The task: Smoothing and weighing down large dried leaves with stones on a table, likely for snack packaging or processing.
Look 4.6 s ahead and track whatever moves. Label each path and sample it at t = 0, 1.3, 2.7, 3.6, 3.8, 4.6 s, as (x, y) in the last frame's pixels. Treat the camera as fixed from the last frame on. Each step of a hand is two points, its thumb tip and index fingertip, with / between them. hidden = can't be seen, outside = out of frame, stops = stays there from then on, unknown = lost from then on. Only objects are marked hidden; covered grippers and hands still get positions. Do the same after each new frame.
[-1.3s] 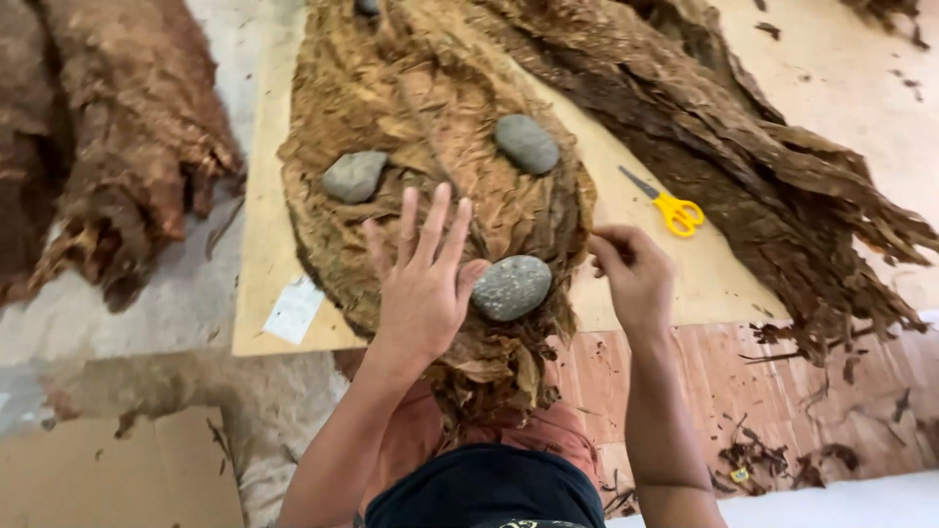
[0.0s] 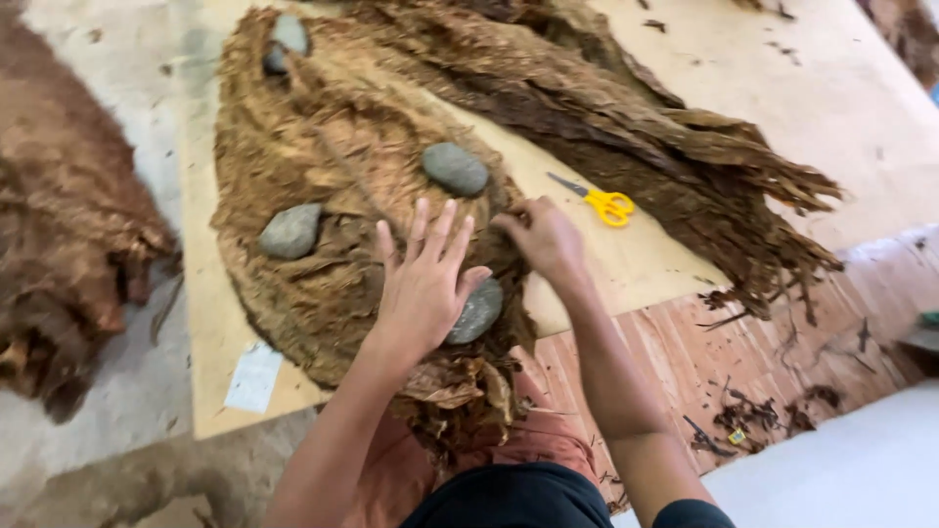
left hand: (491, 272)/(470, 221) (410, 330)/(352, 284) (331, 351)/(315, 320) (364, 126)/(314, 106) (370, 139)/(322, 112) (398, 141)/(369, 112)
right hand: (493, 219)/(511, 213) (490, 272)/(486, 228) (354, 386)/(332, 338) (376, 372)/(346, 342) (338, 123)/(341, 126) (327, 79)/(345, 69)

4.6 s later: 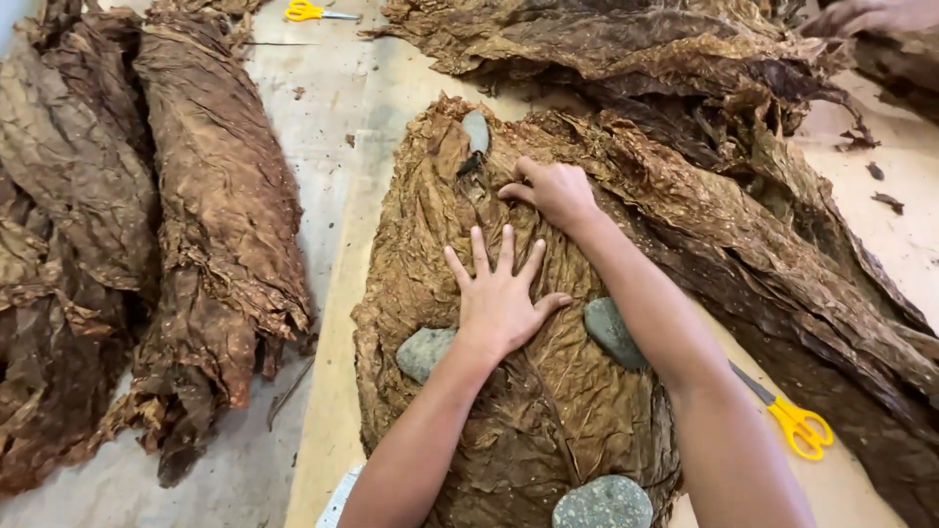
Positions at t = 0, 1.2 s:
right hand: (502, 192)/(520, 182) (541, 165)/(535, 155)

